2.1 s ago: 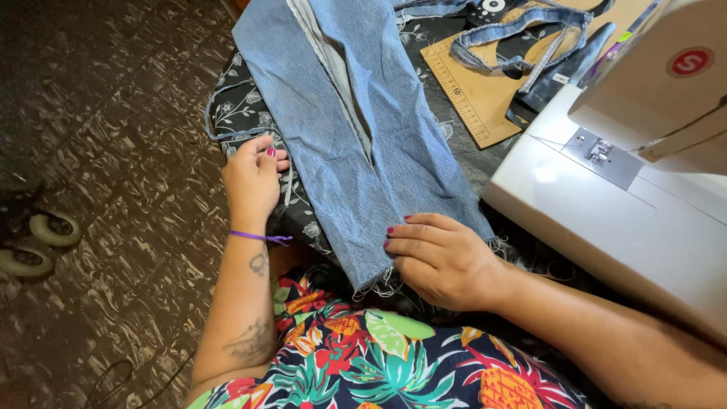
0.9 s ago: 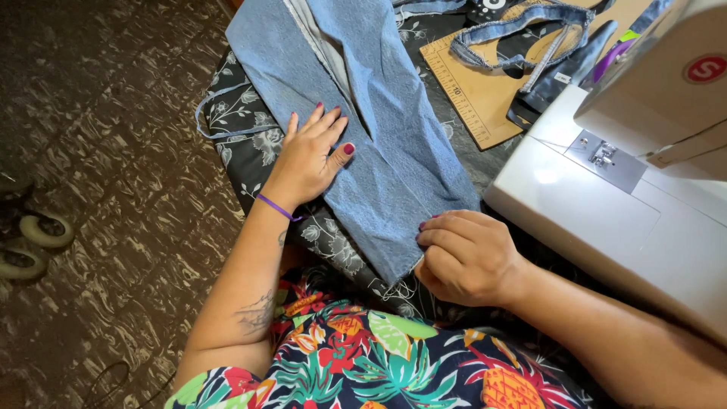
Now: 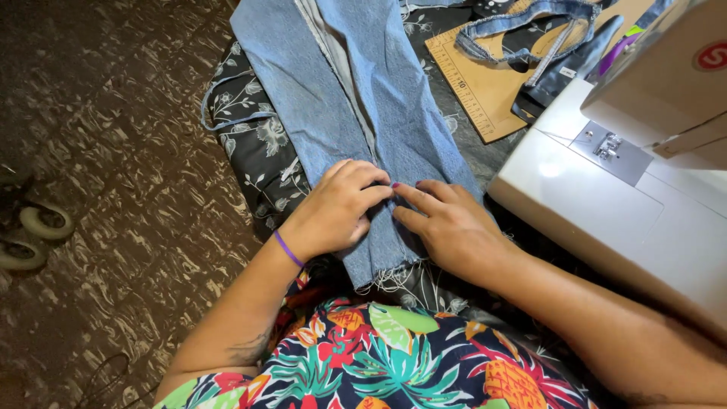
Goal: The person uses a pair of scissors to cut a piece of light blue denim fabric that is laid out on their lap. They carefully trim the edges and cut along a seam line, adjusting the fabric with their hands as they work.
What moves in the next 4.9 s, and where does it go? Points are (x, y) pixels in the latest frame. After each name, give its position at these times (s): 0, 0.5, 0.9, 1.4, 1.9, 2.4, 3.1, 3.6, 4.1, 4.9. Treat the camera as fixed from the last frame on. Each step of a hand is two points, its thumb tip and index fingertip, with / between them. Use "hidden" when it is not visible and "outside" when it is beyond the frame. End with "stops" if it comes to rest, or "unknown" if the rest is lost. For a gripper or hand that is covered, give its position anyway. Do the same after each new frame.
light blue denim jeans leg: (363, 131) (347, 134) (323, 140) (336, 135) (348, 124) (334, 116) (329, 111) (338, 134) (343, 134) (344, 158)
metal scissors: (466, 267) (466, 267) (466, 267) (466, 267) (466, 267) (466, 267) (466, 267) (466, 267) (490, 271) (501, 279)
left hand: (363, 216)/(387, 197) (313, 228)/(311, 227) (293, 295)/(292, 245) outside/(454, 339) (299, 86)/(300, 90) (212, 109)/(179, 71) (173, 75)/(144, 12) (326, 178)/(326, 151) (411, 261)/(403, 222) (411, 272)/(406, 227)
right hand: (417, 222)/(396, 211) (416, 217)/(412, 217) (437, 198)/(440, 196) (430, 233)/(433, 228) (391, 259)/(383, 223) (391, 265)/(386, 228) (388, 260)/(388, 210) (473, 255)/(486, 254) (533, 294)/(521, 282) (527, 309)/(547, 291)

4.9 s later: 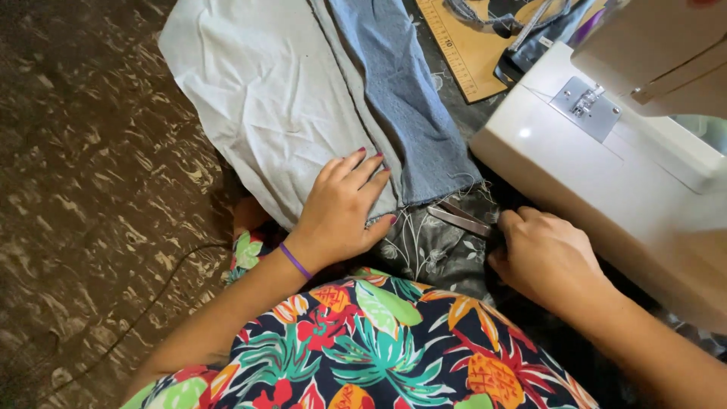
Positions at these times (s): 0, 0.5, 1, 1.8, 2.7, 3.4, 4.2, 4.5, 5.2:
light blue denim jeans leg: (329, 97) (324, 99) (325, 98) (327, 100) (320, 104) stops
metal scissors: (477, 227) (466, 236) (427, 250) (438, 244) (411, 224) (411, 227) (394, 204) (390, 204) (391, 198)
left hand: (392, 220)/(389, 174) (388, 214)/(392, 181) (388, 203)/(395, 187) (385, 202)/(393, 190) (387, 202)/(388, 205) (387, 202)/(387, 207) (387, 207)/(387, 211) stops
right hand: (497, 257)/(515, 241) (463, 270)/(459, 284) (459, 304)/(441, 289) (451, 294)/(462, 300) (420, 271)/(431, 282) (416, 277)/(431, 285) (403, 238)/(419, 262) (401, 244)/(420, 262) (400, 231)/(417, 254)

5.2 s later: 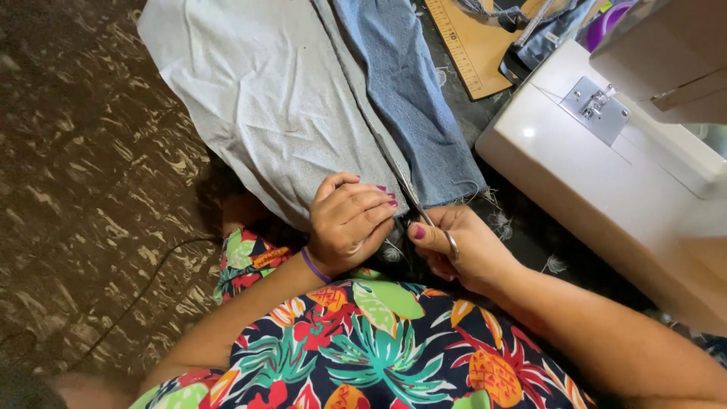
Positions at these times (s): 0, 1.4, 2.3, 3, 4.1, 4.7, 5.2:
light blue denim jeans leg: (325, 93) (331, 86) (334, 84) (335, 80) (335, 72) stops
metal scissors: (412, 199) (406, 184) (408, 182) (402, 174) (390, 157) (391, 158) (385, 132)
left hand: (395, 207)/(396, 212) (393, 208)/(394, 217) (397, 211)/(394, 219) (397, 213)/(393, 221) (395, 222)/(394, 224) (397, 220)/(394, 227) (398, 230)/(393, 235)
right hand: (409, 229)/(425, 252) (399, 202)/(412, 226) (395, 200)/(409, 219) (390, 194)/(408, 210) (377, 170)/(395, 192) (373, 177)/(388, 189) (373, 141)/(390, 167)

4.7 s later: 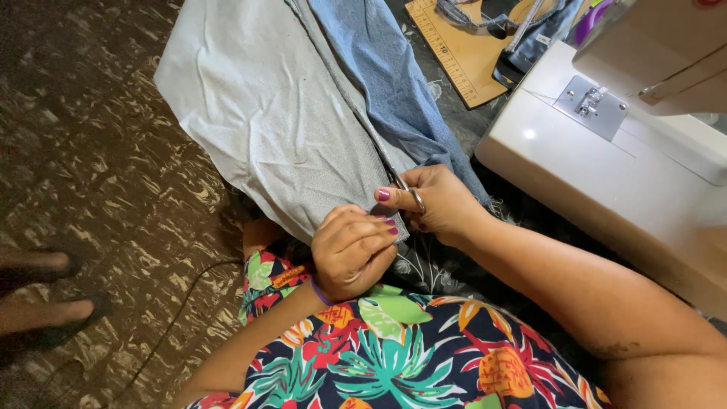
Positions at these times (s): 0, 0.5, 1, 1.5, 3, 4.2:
metal scissors: (393, 173) (385, 149) (385, 157) (378, 141) (373, 133) (368, 122)
left hand: (399, 234)/(397, 240) (401, 243)/(397, 248) (404, 244)/(397, 249) (403, 250)/(396, 256) (404, 261)/(396, 267) (403, 273)/(394, 280)
right hand: (377, 193)/(393, 203) (373, 159)/(393, 181) (371, 177)/(395, 188) (368, 151)/(391, 174) (357, 145)/(385, 165) (354, 135)/(383, 155)

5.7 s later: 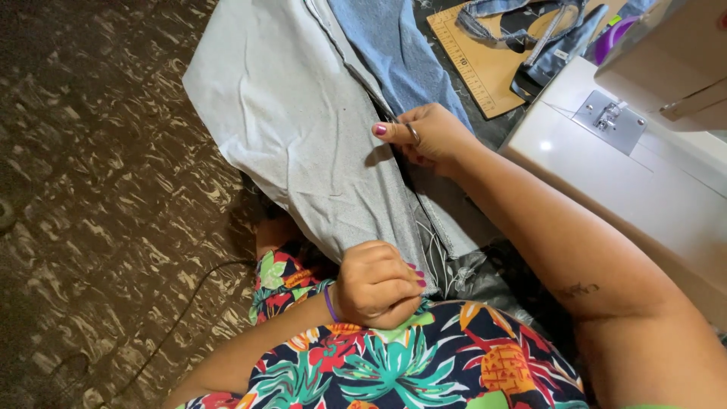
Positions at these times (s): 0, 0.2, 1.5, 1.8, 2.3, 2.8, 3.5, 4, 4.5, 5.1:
light blue denim jeans leg: (348, 108) (348, 107) (373, 76) (364, 82) (345, 74) (355, 71) (337, 81) stops
metal scissors: (386, 114) (382, 101) (388, 105) (398, 124) (413, 149) (403, 118) (383, 87) (385, 84) (378, 82) (396, 74)
left hand: (426, 287)/(418, 296) (428, 293)/(419, 300) (290, 187)/(278, 190) (248, 108)/(247, 106) outside outside (256, 167)/(255, 171) (236, 187)/(244, 201) (222, 163)/(223, 170) (346, 150)/(311, 100)
right hand: (375, 127)/(399, 143) (371, 111)/(392, 131) (381, 135)/(401, 146) (387, 164)/(439, 145) (429, 198)/(455, 169) (402, 168)/(436, 146) (370, 139)/(382, 131) (374, 137)/(388, 126) (370, 134)/(384, 128) (380, 123)/(402, 112)

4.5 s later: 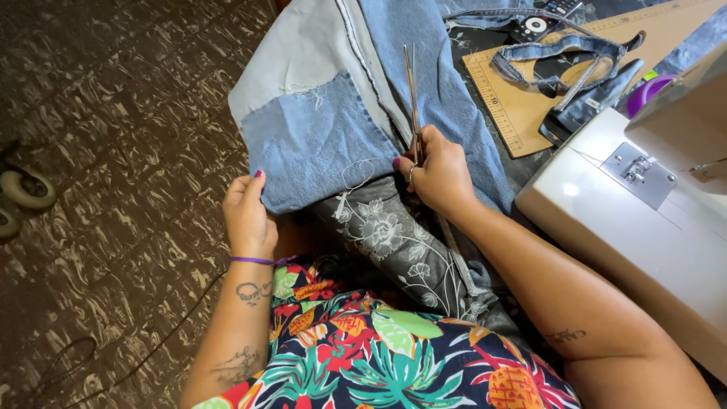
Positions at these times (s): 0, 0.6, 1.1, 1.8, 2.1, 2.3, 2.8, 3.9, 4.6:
light blue denim jeans leg: (366, 111) (373, 115) (374, 114) (374, 110) (373, 108) (376, 107) (377, 93) stops
metal scissors: (413, 116) (432, 110) (444, 105) (426, 107) (426, 108) (428, 109) (425, 112) (449, 101) (467, 114)
left hand: (256, 174)/(257, 180) (376, 176)/(350, 127) (400, 170)/(394, 148) (353, 109)/(337, 80) (339, 93)/(329, 95) (346, 104)/(328, 94) (298, 14)/(299, 25) (399, 114)/(363, 76) (398, 136)/(377, 108)
right hand: (400, 162)/(414, 159) (411, 154)/(433, 145) (441, 152)/(456, 143) (423, 159)/(440, 141) (421, 157)/(439, 143) (421, 158)/(438, 142) (420, 155)/(438, 142) (438, 149)/(451, 138) (439, 151)/(469, 134)

